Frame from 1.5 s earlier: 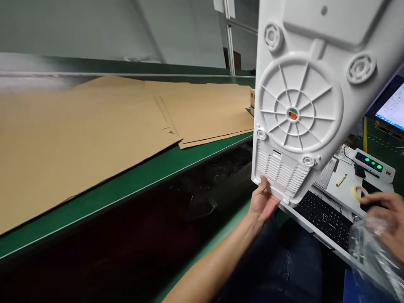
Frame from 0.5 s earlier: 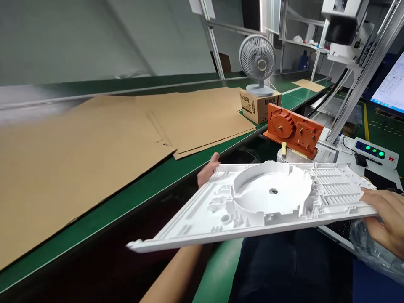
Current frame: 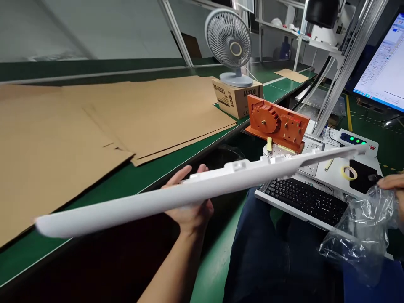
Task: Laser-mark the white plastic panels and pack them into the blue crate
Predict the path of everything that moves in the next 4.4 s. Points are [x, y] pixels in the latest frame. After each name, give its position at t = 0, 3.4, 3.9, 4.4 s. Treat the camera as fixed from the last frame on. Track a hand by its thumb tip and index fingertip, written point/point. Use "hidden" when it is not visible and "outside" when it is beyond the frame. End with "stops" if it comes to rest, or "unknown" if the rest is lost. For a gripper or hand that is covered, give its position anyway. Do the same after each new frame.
white plastic panel: [230, 177] [273, 120] [271, 118] [270, 118]
clear plastic bag: [360, 236] [305, 188] [297, 179] [295, 175]
left hand: [215, 186]/[189, 175] [239, 118]/[225, 108] [246, 112]/[236, 101] [247, 109]/[238, 97]
right hand: [396, 186]/[382, 188] [306, 142]/[311, 148] [298, 138]/[305, 143] [298, 137]/[304, 143]

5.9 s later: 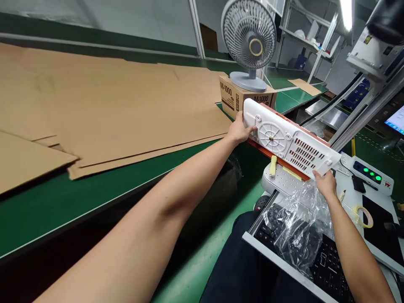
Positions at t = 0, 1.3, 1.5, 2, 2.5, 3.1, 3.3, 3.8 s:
white plastic panel: [287, 142] [295, 151] stops
clear plastic bag: [300, 227] outside outside outside outside outside outside [319, 297]
left hand: [256, 128]/[244, 115] outside/[337, 278] outside outside/[315, 287] [288, 296]/[271, 278] outside/[292, 271] outside/[304, 273] outside/[301, 287]
right hand: [315, 171]/[321, 170] outside outside [340, 288]/[326, 280] outside/[306, 287] [341, 298]/[327, 275] outside/[329, 271] [312, 290]/[316, 251]

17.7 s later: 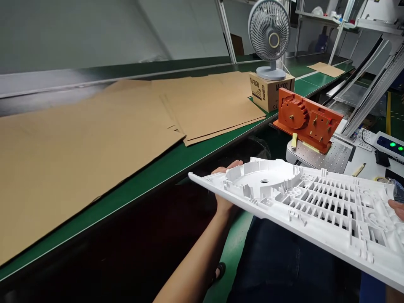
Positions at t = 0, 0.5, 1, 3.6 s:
white plastic panel: [297, 198] [311, 178] [292, 149] [299, 114]
clear plastic bag: [393, 189] [397, 185] hidden [346, 178]
left hand: [233, 175]/[224, 173] [243, 166]/[236, 166] [256, 136]/[236, 130] [278, 111]/[270, 103]
right hand: [395, 247]/[390, 217] [395, 212]/[390, 197] unknown

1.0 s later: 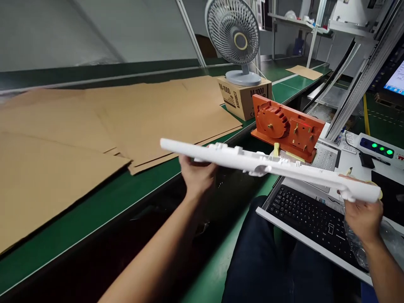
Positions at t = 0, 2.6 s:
white plastic panel: [271, 167] [278, 124]
left hand: [225, 156]/[199, 149] [255, 119]/[245, 110]

